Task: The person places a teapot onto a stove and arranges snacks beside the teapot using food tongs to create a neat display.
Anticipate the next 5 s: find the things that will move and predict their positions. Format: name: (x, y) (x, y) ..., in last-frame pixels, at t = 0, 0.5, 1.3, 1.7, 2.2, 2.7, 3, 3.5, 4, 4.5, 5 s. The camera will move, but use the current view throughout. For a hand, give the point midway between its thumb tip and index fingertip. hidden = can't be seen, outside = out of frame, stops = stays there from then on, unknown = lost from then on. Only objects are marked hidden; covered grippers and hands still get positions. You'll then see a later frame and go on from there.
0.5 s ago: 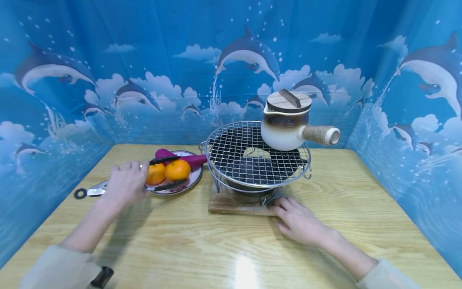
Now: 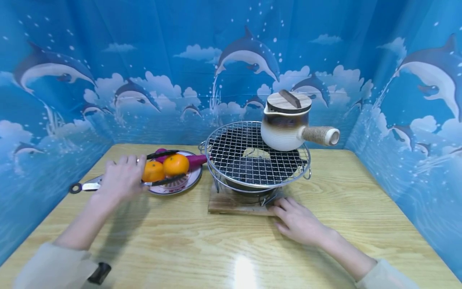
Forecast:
black-tipped metal tongs: (130, 175) (128, 168) (127, 156) (124, 150) (133, 140) (141, 139) (145, 139) (152, 140) (160, 140) (169, 140) (177, 141)
orange mandarin: (176, 165) (176, 159) (177, 145) (176, 139) (188, 132) (198, 132) (201, 132) (208, 134) (216, 135) (224, 137) (230, 139)
left hand: (145, 173) (143, 168) (141, 155) (139, 148) (150, 141) (159, 138) (160, 139) (168, 141) (175, 141) (184, 142) (191, 144)

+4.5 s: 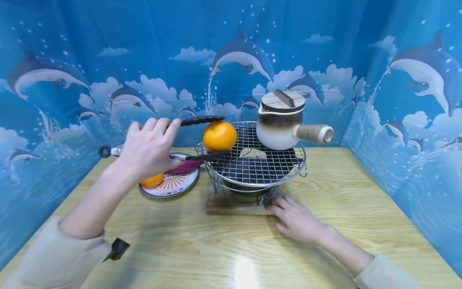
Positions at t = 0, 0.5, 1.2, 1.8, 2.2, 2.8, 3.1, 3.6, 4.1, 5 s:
black-tipped metal tongs: (165, 142) (173, 143) (183, 143) (190, 143) (199, 143) (211, 144) (219, 145) (227, 148) (231, 151) (234, 152)
orange mandarin: (219, 137) (226, 139) (236, 139) (244, 141) (252, 142) (264, 145) (272, 148) (279, 153) (283, 156) (284, 156)
left hand: (180, 143) (187, 145) (198, 143) (205, 144) (211, 143) (223, 146) (232, 147) (242, 151) (245, 153) (248, 153)

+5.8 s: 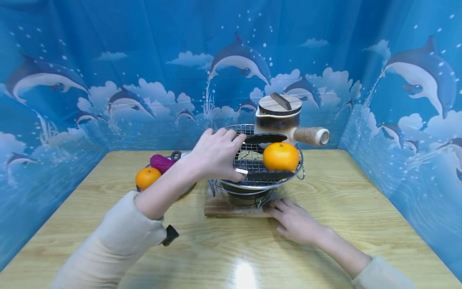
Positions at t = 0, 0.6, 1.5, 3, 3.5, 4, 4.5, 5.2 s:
black-tipped metal tongs: (232, 156) (225, 156) (202, 151) (153, 154) (139, 159) (132, 168) (130, 173) (126, 182)
left hand: (245, 157) (236, 156) (211, 146) (159, 148) (146, 154) (141, 164) (140, 170) (137, 180)

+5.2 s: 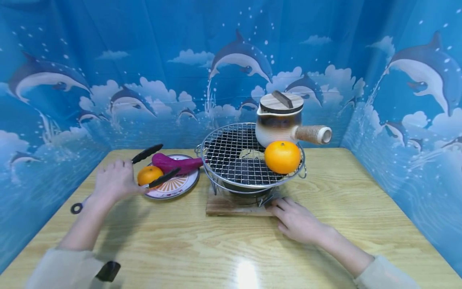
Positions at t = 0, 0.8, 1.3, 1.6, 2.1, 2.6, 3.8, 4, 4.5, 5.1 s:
black-tipped metal tongs: (128, 181) (125, 185) (123, 187) (122, 187) (119, 190) (117, 192) stops
left hand: (139, 179) (134, 184) (132, 186) (132, 187) (129, 189) (127, 191) (128, 195) (128, 194) stops

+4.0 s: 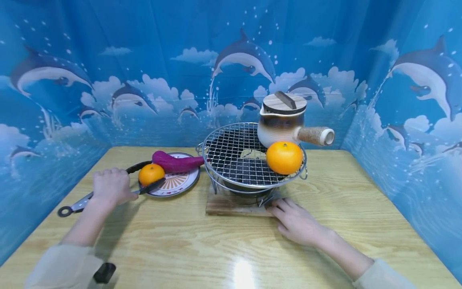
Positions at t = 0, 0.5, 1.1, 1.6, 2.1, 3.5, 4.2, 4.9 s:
black-tipped metal tongs: (118, 189) (118, 189) (116, 188) (116, 184) (121, 180) (123, 167) (123, 159) (131, 158)
orange mandarin: (152, 176) (153, 175) (153, 172) (155, 167) (161, 163) (167, 150) (170, 142) (180, 142)
left hand: (128, 191) (129, 191) (127, 188) (128, 185) (133, 182) (134, 166) (136, 156) (145, 156)

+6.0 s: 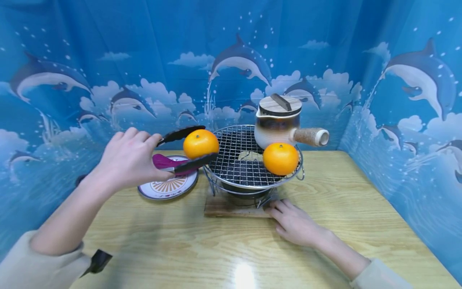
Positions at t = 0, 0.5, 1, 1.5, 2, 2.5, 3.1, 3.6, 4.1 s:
black-tipped metal tongs: (150, 159) (160, 159) (170, 161) (179, 162) (187, 164) (192, 166) stops
orange mandarin: (201, 145) (212, 148) (220, 151) (229, 154) (237, 158) (241, 160) stops
left hand: (164, 158) (174, 159) (183, 161) (193, 161) (202, 163) (206, 166) (207, 166) unknown

